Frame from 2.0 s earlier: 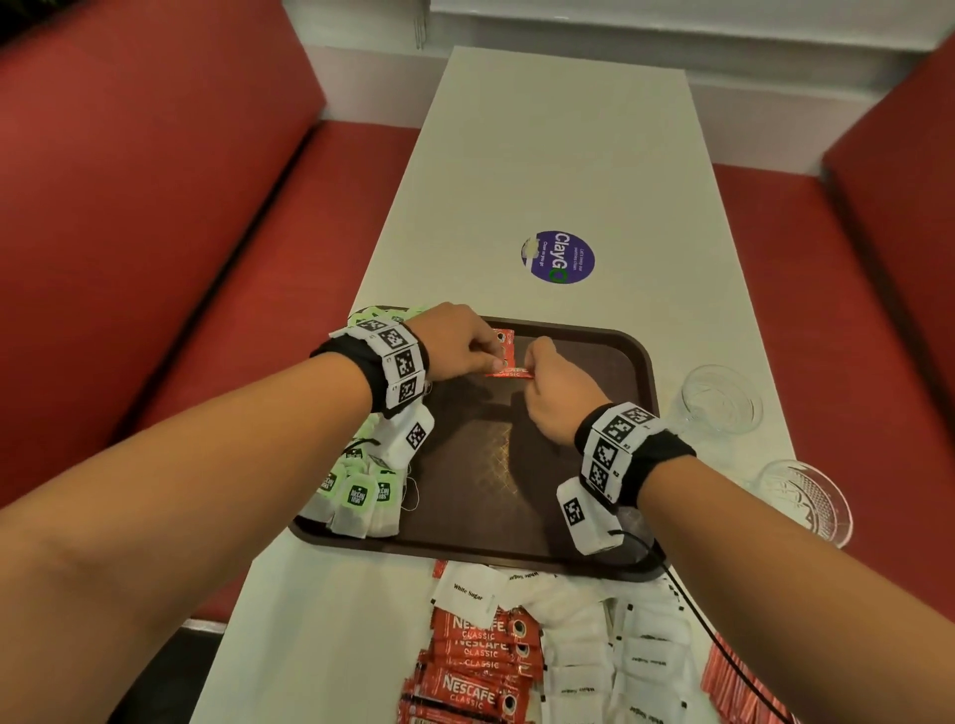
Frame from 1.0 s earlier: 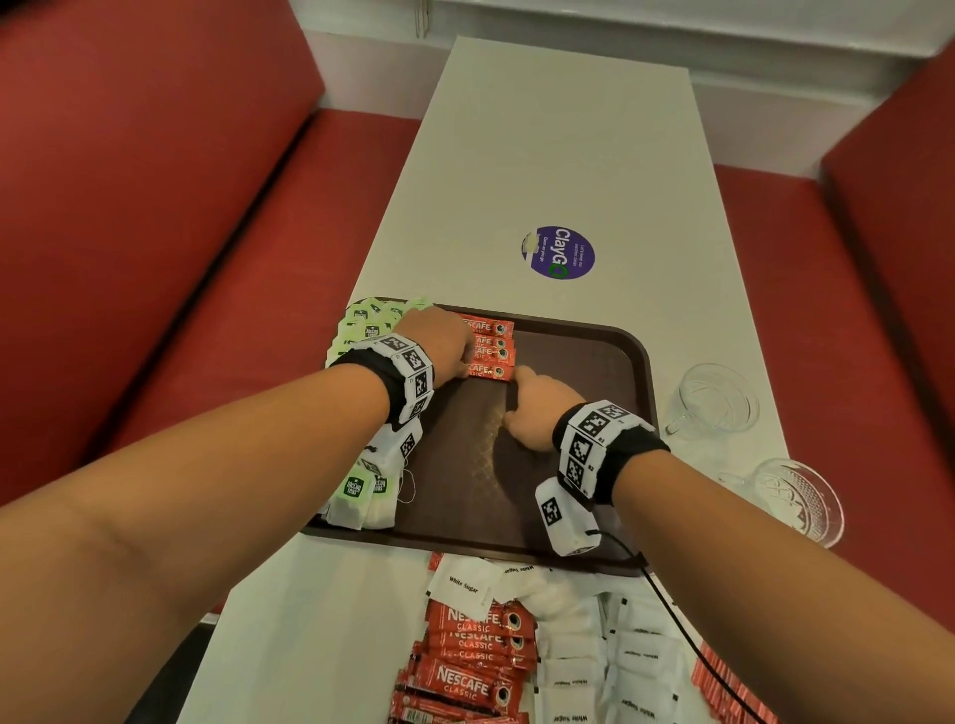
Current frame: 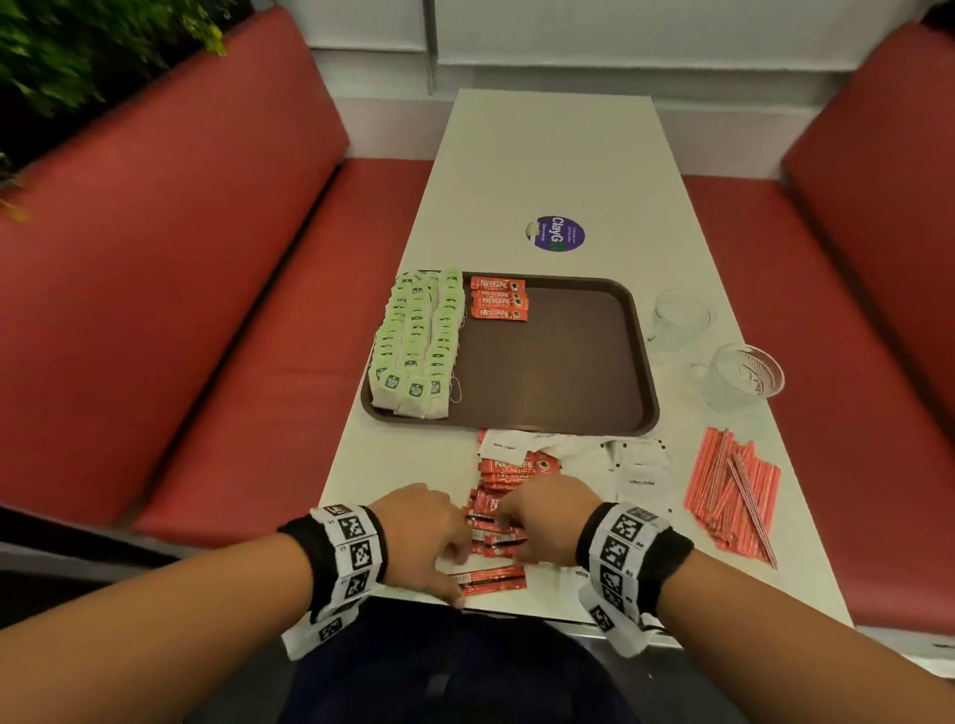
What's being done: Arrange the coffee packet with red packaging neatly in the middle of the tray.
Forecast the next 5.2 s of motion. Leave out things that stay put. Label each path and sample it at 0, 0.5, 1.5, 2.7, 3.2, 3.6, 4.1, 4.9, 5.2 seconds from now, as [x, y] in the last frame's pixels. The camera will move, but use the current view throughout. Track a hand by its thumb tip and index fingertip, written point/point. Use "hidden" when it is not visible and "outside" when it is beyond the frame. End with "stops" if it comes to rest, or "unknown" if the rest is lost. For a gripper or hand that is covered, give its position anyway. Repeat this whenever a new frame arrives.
red Nescafe coffee packet: [489, 579] [474, 545] [500, 346] [507, 309] stops
red Nescafe coffee packet: hidden [486, 517] [522, 341] [517, 320] [500, 331] [503, 331] [503, 323] stops
left hand: [469, 602]/[459, 563] [441, 552]/[435, 543] [491, 345]/[489, 339] [506, 309]/[511, 307] [486, 322]/[484, 323] [477, 321]/[477, 323] [503, 318]/[497, 321] [504, 487]/[498, 470] [500, 485]/[486, 468]
right hand: [510, 551]/[498, 523] [506, 524]/[517, 523] [526, 343]/[525, 350] [512, 335]/[522, 317] [515, 328]/[514, 327] [534, 345]/[525, 334] [527, 349]/[527, 334] [527, 474]/[520, 460] [524, 471]/[520, 458]

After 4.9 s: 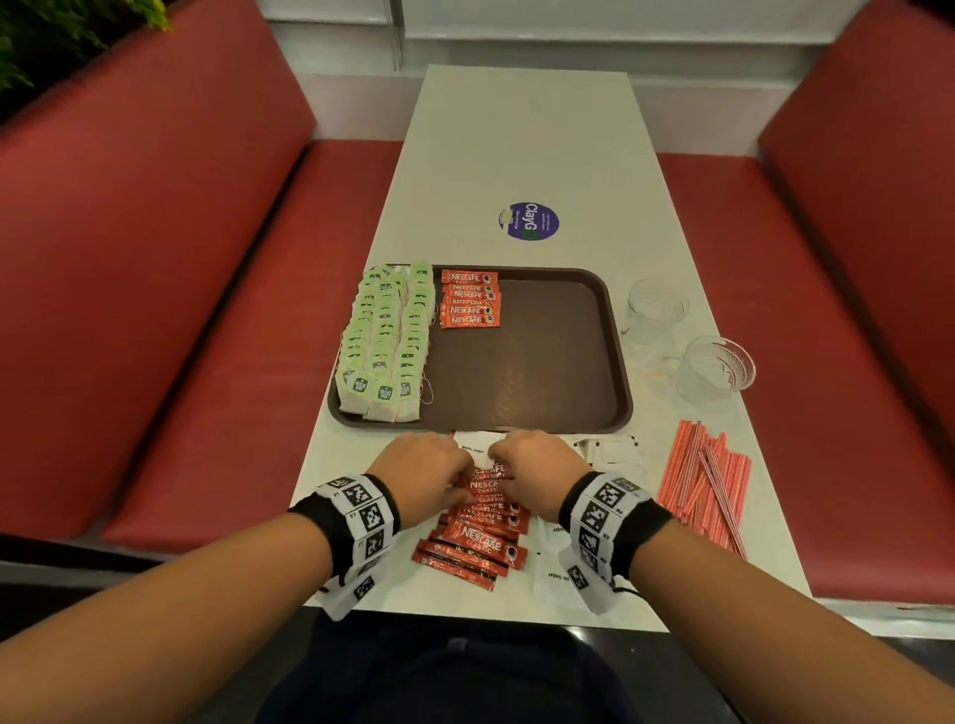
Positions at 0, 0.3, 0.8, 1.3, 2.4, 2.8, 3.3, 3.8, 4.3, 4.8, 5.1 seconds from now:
red Nescafe coffee packet: hidden hidden [479, 472] [485, 471] [475, 329] stops
red Nescafe coffee packet: hidden hidden [494, 451] [517, 434] [524, 334] [509, 334] [482, 335] [479, 337] stops
left hand: [476, 492]/[470, 474] [472, 490]/[459, 472] [466, 482]/[464, 464] [491, 484]/[493, 468] [456, 323]/[455, 325] [478, 303]/[474, 308] [463, 330]/[459, 327] [460, 330]/[451, 327] [486, 435]/[477, 434] [480, 502]/[479, 482] [473, 481]/[466, 473]
right hand: [500, 477]/[493, 462] [497, 474]/[494, 460] [506, 464]/[497, 456] [529, 447]/[527, 436] [526, 336]/[530, 340] [512, 332]/[516, 335] [505, 363]/[507, 340] [501, 460]/[509, 456] [509, 467]/[513, 467] [506, 468]/[504, 464] [514, 453]/[509, 439]

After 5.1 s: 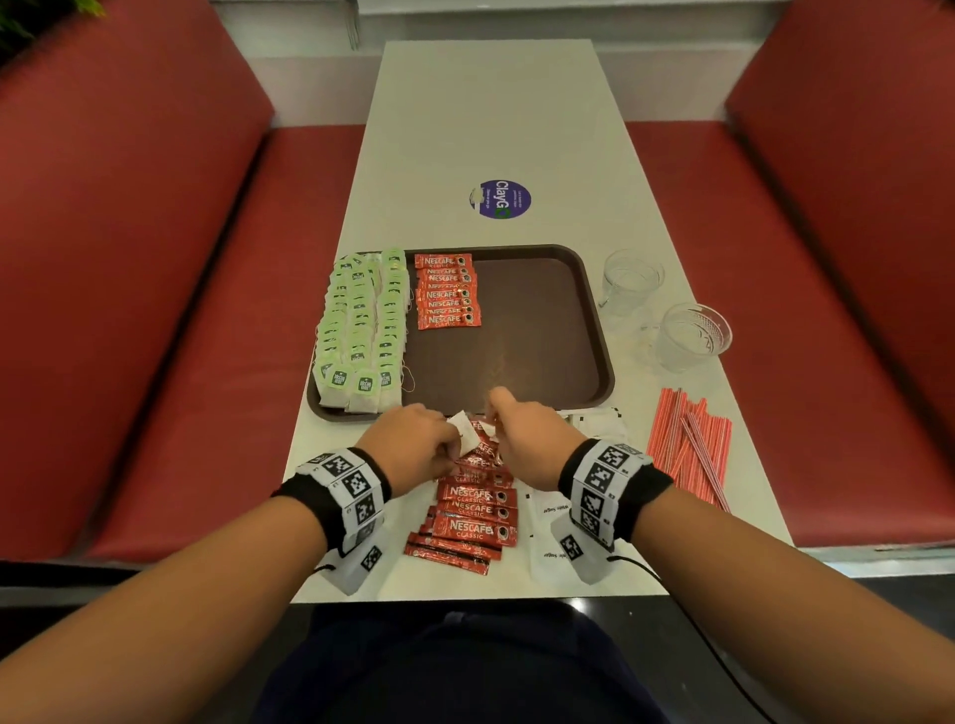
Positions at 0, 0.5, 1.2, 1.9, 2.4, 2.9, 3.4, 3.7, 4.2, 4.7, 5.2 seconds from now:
red Nescafe coffee packet: [466, 461] [467, 407] [460, 330] [452, 325] stops
red Nescafe coffee packet: [483, 428] [491, 395] [494, 340] [476, 309] [454, 345] [454, 337] stops
red Nescafe coffee packet: hidden hidden hidden hidden hidden hidden hidden hidden hidden [460, 472] [440, 414]
red Nescafe coffee packet: hidden hidden hidden hidden hidden hidden hidden hidden hidden [471, 468] [475, 402]
white sugar packet: [464, 433] [451, 442] [451, 442] [451, 442] [451, 442] [451, 442] [451, 442] [454, 441] [462, 442] [452, 441] [436, 446]
left hand: [460, 466]/[453, 459] [463, 415]/[457, 404] [448, 330]/[437, 325] [461, 300]/[456, 301] [442, 332]/[435, 334] [441, 347]/[422, 312] [450, 331]/[432, 321] [455, 437]/[446, 428] [462, 500]/[453, 481] [448, 498]/[441, 488] [426, 420]/[417, 413]
right hand: [499, 434]/[492, 421] [486, 404]/[487, 406] [483, 347]/[488, 308] [485, 317]/[491, 314] [491, 337]/[488, 329] [491, 344]/[481, 331] [482, 354]/[479, 330] [476, 430]/[473, 428] [482, 476]/[477, 466] [480, 468]/[481, 469] [468, 404]/[468, 405]

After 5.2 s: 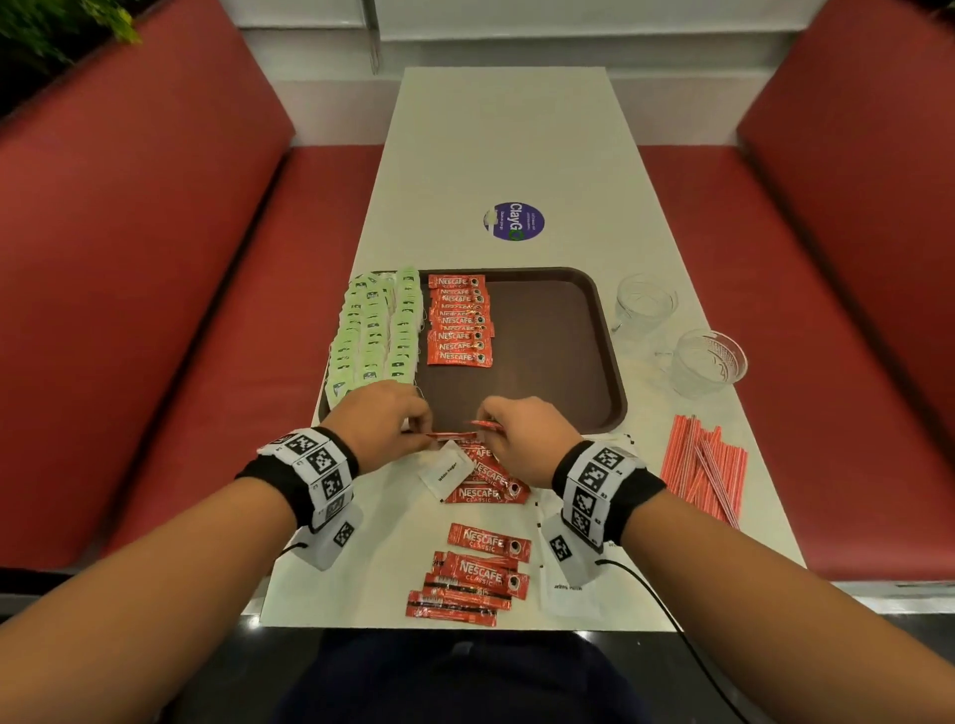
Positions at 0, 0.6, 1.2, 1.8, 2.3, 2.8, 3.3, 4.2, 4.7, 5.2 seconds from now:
red Nescafe coffee packet: [451, 436] [472, 367] [468, 363] stops
red Nescafe coffee packet: [486, 425] [504, 360] [482, 358] [469, 379] [469, 371] stops
red Nescafe coffee packet: hidden hidden hidden hidden hidden hidden [472, 463] [465, 415] [464, 386] [459, 380]
red Nescafe coffee packet: hidden hidden hidden hidden hidden hidden [477, 446] [480, 406] [502, 366] [488, 371]
white sugar packet: [445, 469] [445, 469] [445, 469] [445, 469] [445, 469] [446, 480] [437, 481] [422, 484] stops
left hand: [437, 442]/[428, 434] [461, 359]/[461, 360] [472, 365]/[488, 346] [445, 369]/[440, 369] [458, 349]/[448, 350] [451, 470]/[458, 451] [469, 506]/[467, 486] [461, 420]/[455, 411] [447, 382]/[439, 377] [454, 369]/[448, 356]
right hand: [480, 427]/[479, 428] [499, 362]/[510, 370] [490, 365]/[493, 366] [502, 374]/[500, 367] [493, 378]/[491, 369] [488, 460]/[490, 457] [490, 448]/[490, 446] [473, 414]/[482, 425] [499, 373]/[507, 359] [491, 372]/[487, 369]

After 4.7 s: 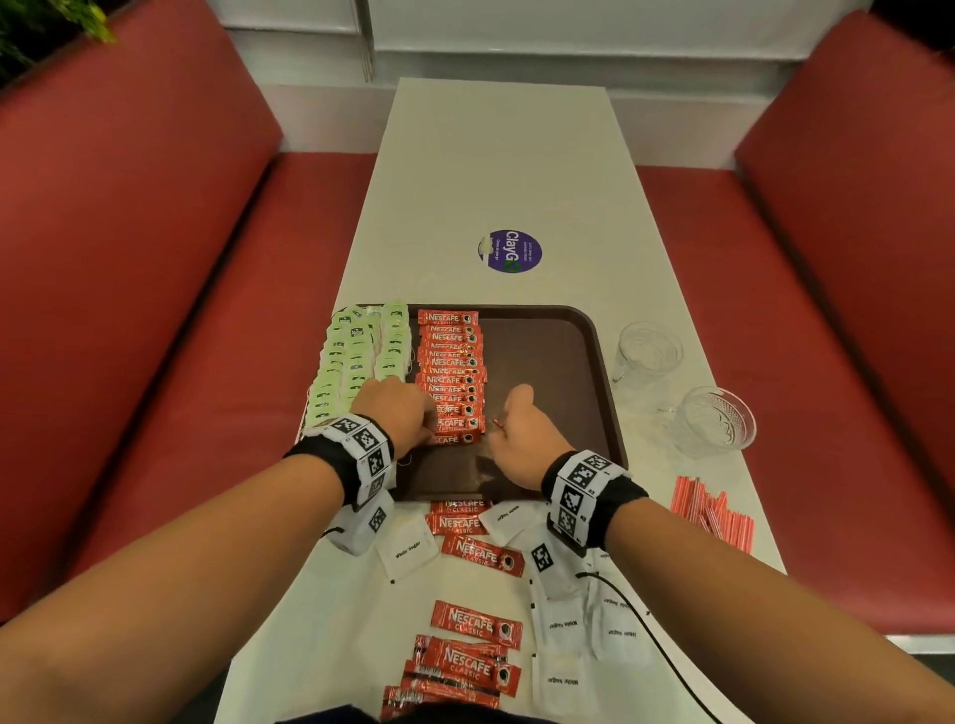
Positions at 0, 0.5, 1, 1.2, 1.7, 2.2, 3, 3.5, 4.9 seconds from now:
red Nescafe coffee packet: [495, 425] [480, 429] [457, 431] [450, 452] stops
red Nescafe coffee packet: [458, 524] [458, 524] [458, 524] [458, 524] [458, 524] [452, 524] [453, 521] [457, 505] [460, 452]
red Nescafe coffee packet: [483, 555] [483, 555] [483, 555] [483, 555] [483, 555] [465, 550] [474, 530] [476, 495] [463, 460]
left hand: [434, 435]/[427, 429] [443, 422]/[436, 407] [445, 429]/[437, 427] [435, 449]/[423, 441] [437, 433]/[425, 419] [443, 509]/[443, 500] [443, 544]/[438, 526] [446, 506]/[442, 503] [445, 449]/[442, 448]
right hand: [492, 431]/[501, 415] [483, 428]/[478, 423] [470, 433]/[471, 428] [497, 433]/[492, 424] [491, 443]/[486, 433] [473, 530]/[480, 532] [473, 542]/[486, 536] [483, 500]/[487, 499] [469, 465]/[475, 451]

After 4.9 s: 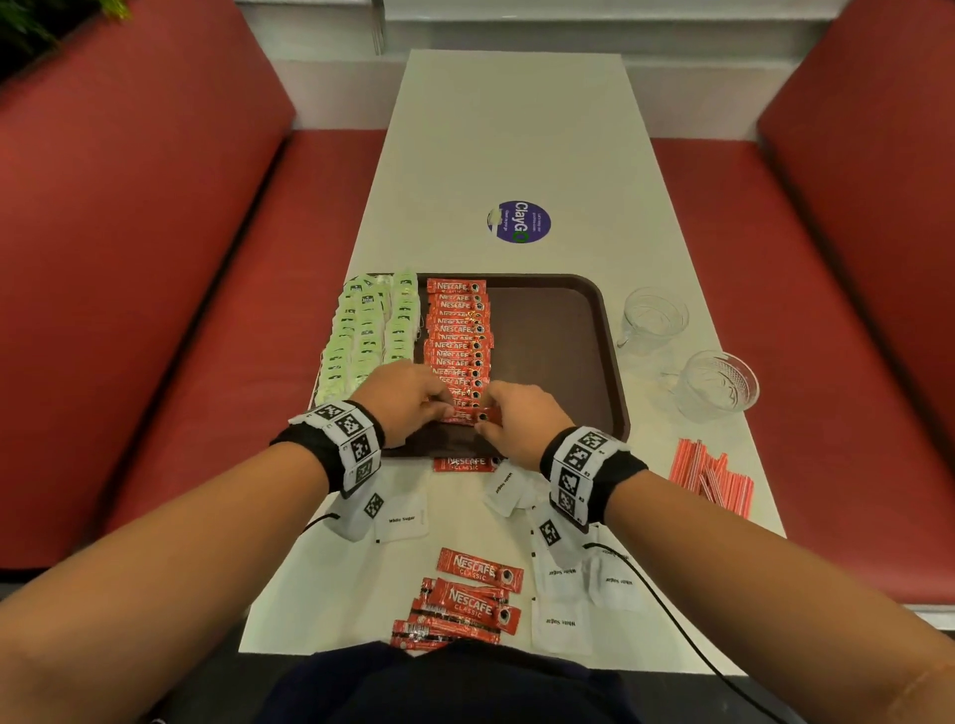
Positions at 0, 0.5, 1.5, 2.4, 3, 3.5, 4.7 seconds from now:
red Nescafe coffee packet: [469, 418] [461, 427] [449, 427] stops
red Nescafe coffee packet: [479, 569] [479, 569] [482, 570] [443, 442] [463, 425] hidden [448, 430]
red Nescafe coffee packet: [464, 464] [461, 464] [462, 477] [464, 432] [483, 403] [462, 418] [446, 441]
left hand: [452, 408]/[449, 408] [449, 417]/[437, 414] [469, 566]/[474, 534] [432, 434]/[432, 428] [444, 416]/[439, 411] [455, 411]/[450, 414] [439, 593]/[428, 548]
right hand: [475, 423]/[480, 410] [487, 486]/[488, 469] [493, 478]/[472, 457] [460, 440]/[473, 438] [489, 407]/[492, 407] [478, 417]/[486, 411] [448, 605]/[471, 554]

